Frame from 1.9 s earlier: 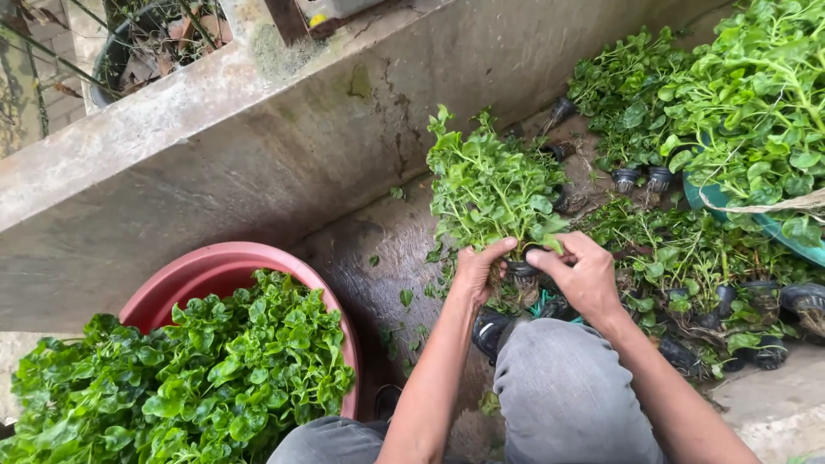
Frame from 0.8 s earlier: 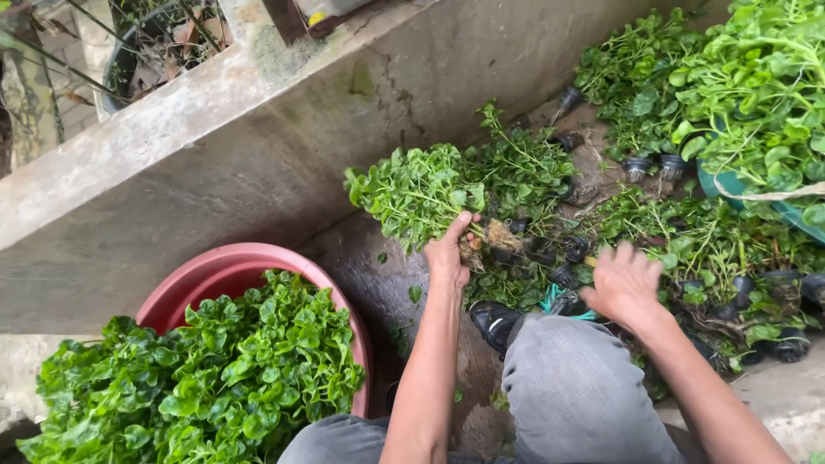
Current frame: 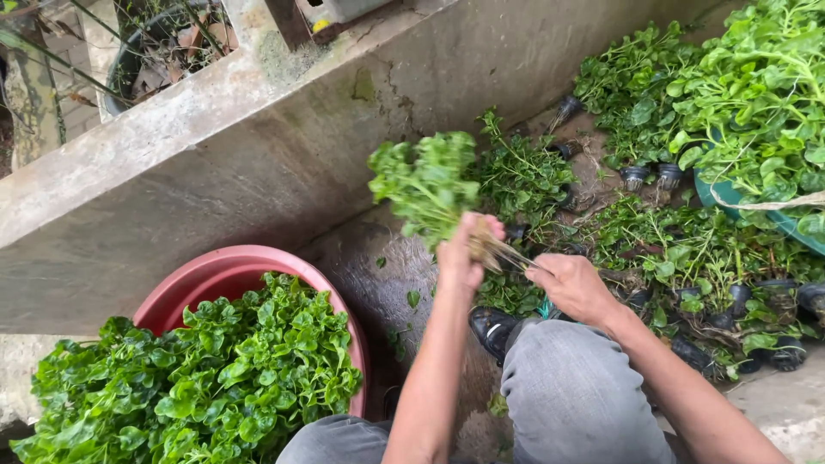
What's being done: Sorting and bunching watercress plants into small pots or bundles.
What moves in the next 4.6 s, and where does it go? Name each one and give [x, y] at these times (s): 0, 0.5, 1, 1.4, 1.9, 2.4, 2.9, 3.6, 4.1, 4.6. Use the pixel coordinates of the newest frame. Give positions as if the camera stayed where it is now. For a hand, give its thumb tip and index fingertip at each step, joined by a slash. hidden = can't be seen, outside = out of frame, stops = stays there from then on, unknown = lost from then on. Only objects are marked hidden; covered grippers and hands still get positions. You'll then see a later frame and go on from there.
watercress bunch with roots: [432, 191] [439, 190] [424, 208] [434, 164] [452, 184] [459, 194] [433, 208] [415, 227] [460, 234] [473, 232]
long-stemmed watercress plant: hidden hidden hidden hidden hidden hidden hidden [536, 147] [504, 196] [487, 216]
black net pot: hidden hidden hidden hidden hidden hidden hidden [535, 217] [517, 260] hidden
left hand: [473, 215]/[484, 215] [477, 215]/[489, 215] [443, 225]/[448, 228] [473, 207]/[480, 201] [494, 243]/[500, 231] [482, 232]/[501, 239] [472, 238]/[477, 238] [462, 249]/[466, 242] [497, 253]/[504, 247] [500, 268]/[502, 264]
right hand: [531, 269]/[538, 271] [505, 258]/[505, 250] [528, 281]/[527, 289] [554, 243]/[562, 215] [611, 203]/[602, 187] [494, 251]/[499, 259] [482, 270]/[481, 244] [530, 172]/[534, 182] [515, 234]/[523, 237] [521, 274]/[516, 241]

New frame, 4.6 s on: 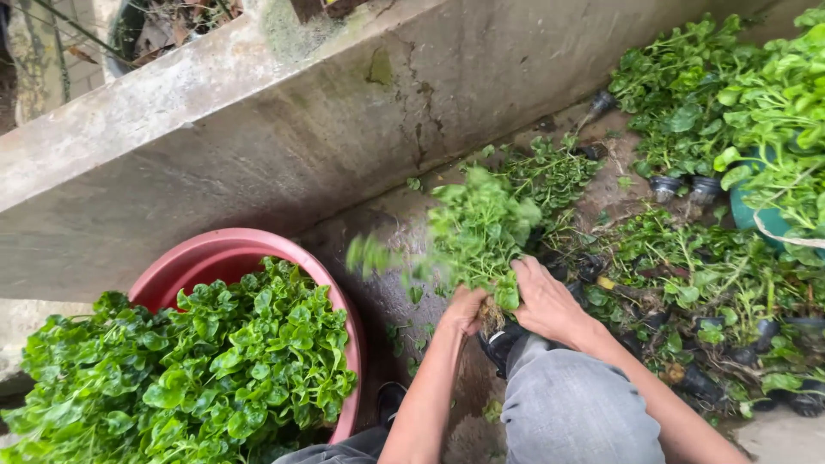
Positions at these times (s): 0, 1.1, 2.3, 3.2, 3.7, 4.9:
watercress bunch with roots: [470, 245] [428, 215] [445, 175] [451, 196] [422, 241] [410, 256]
left hand: [497, 284]/[500, 279] [449, 253]/[451, 253] [469, 221]/[476, 212] [472, 241]/[473, 234] [449, 280]/[434, 291] [507, 249]/[515, 251]
right hand: [518, 299]/[516, 263] [557, 304]/[570, 285] outside outside outside [564, 246]/[544, 222]

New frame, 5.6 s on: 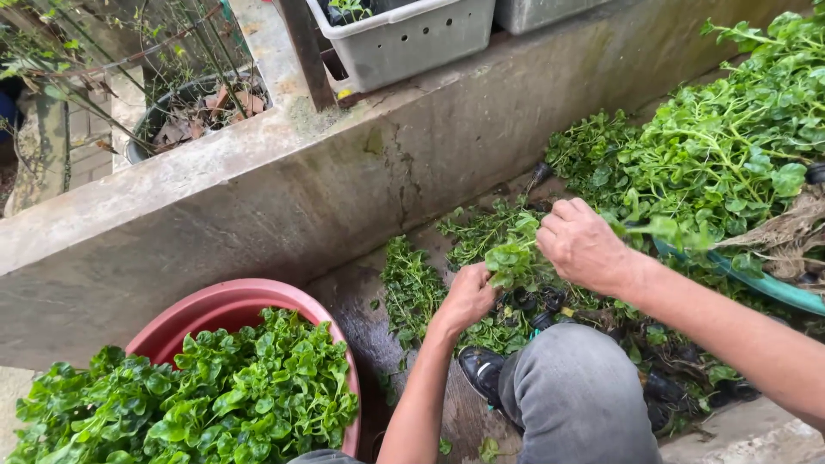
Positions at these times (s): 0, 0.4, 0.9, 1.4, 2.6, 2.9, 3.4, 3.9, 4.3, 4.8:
watercress plant with yellow sponge plug: [516, 258] [523, 236] [537, 263] [531, 273] [528, 258] [542, 266] [556, 270] [541, 235] [528, 227] [524, 231]
watercress sprigs: [664, 232] [666, 189] [761, 257] [743, 263] [743, 280] [731, 293] outside hidden hidden hidden
left hand: [499, 278]/[504, 275] [505, 272]/[511, 281] [526, 284]/[531, 287] [524, 295]/[526, 299] [531, 282]/[537, 283] [540, 289]/[544, 290] [559, 291]/[563, 295] [556, 260]/[562, 248] [530, 254]/[532, 250] [526, 266]/[528, 262]
right hand: [545, 244]/[550, 243] [679, 154]/[673, 160] [593, 261]/[583, 245] [577, 261]/[573, 238] [590, 273]/[582, 251] [598, 291]/[603, 289] [787, 329]/[782, 337] unknown

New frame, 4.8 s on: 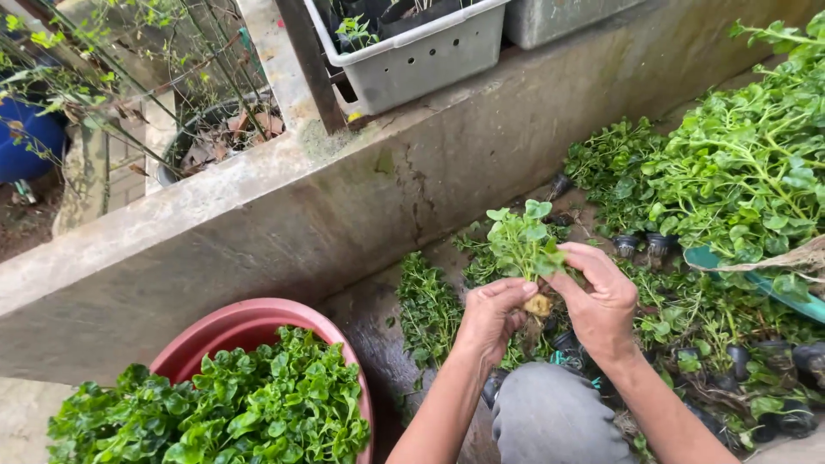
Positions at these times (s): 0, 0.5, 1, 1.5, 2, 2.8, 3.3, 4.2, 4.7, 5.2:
watercress plant with yellow sponge plug: [528, 250] [530, 247] [539, 247] [541, 248] [537, 248] [531, 253] [522, 248] [525, 237] [552, 246] [463, 261]
left hand: [531, 286]/[535, 282] [533, 284]/[533, 283] [538, 286]/[533, 282] [540, 292]/[529, 275] [546, 294]/[531, 278] [517, 288]/[516, 276] [518, 287]/[513, 271] [510, 275]/[500, 266] [516, 278]/[516, 268] [488, 292]/[488, 283]
right hand: [552, 272]/[555, 256] [579, 285]/[578, 259] [590, 283]/[591, 272] [549, 267]/[553, 254] [553, 255]/[561, 238] [541, 304]/[533, 292] [541, 283]/[539, 270] [543, 254]/[528, 264] [556, 277]/[550, 282] [626, 333]/[625, 327]

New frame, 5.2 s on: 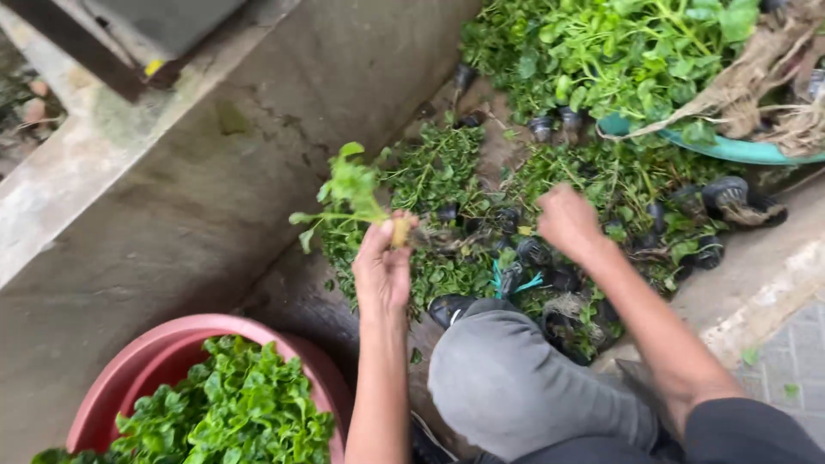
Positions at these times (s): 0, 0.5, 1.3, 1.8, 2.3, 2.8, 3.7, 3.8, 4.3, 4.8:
watercress plant with yellow sponge plug: [356, 200] [341, 217] [334, 192] [299, 195] [292, 192] [504, 123] [454, 170] [438, 179] [518, 129] [546, 126]
black net pot: hidden hidden hidden hidden hidden hidden hidden [491, 187] [504, 176] [525, 180]
left hand: [393, 227]/[392, 215] [383, 245]/[371, 222] [401, 215]/[368, 181] [375, 222]/[355, 195] [367, 229]/[337, 197] [432, 240]/[431, 218] [384, 261]/[376, 254] [383, 263]/[376, 256] [398, 256]/[391, 250] [478, 233]/[475, 218]
right hand: [544, 215]/[542, 210] [475, 226]/[469, 220] [441, 235]/[444, 212] [434, 255]/[440, 261] [563, 234]/[556, 235] [478, 182]/[472, 176] [457, 202]/[459, 199] [441, 205]/[446, 200] [517, 170]/[518, 166] [550, 178]/[547, 162]

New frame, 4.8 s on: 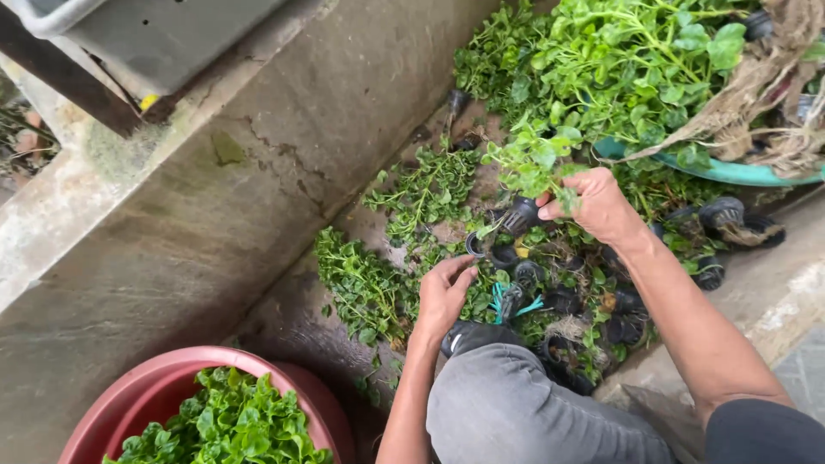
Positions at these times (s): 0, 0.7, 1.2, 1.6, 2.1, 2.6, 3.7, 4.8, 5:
watercress plant with yellow sponge plug: [539, 161] [591, 182] [647, 186] [565, 290] [595, 286] [485, 241] [483, 234] [491, 170] [486, 180]
black net pot: [521, 215] [583, 236] [594, 271] [603, 296] [612, 325] [483, 291] [427, 325] [452, 248] [458, 231]
left hand: [476, 270]/[473, 254] [484, 262]/[465, 230] [458, 275]/[449, 246] [412, 297]/[401, 275] [421, 307]/[414, 286] [457, 302]/[455, 284] [437, 346]/[436, 287] [407, 273]/[435, 268] [404, 302]/[407, 276]
right hand: [546, 214]/[542, 197] [601, 230]/[599, 221] [668, 223]/[676, 234] [602, 316]/[597, 315] [625, 313]/[627, 320] [506, 286]/[498, 281] [477, 300]/[443, 273] [488, 220]/[472, 217] [504, 203]/[483, 197]

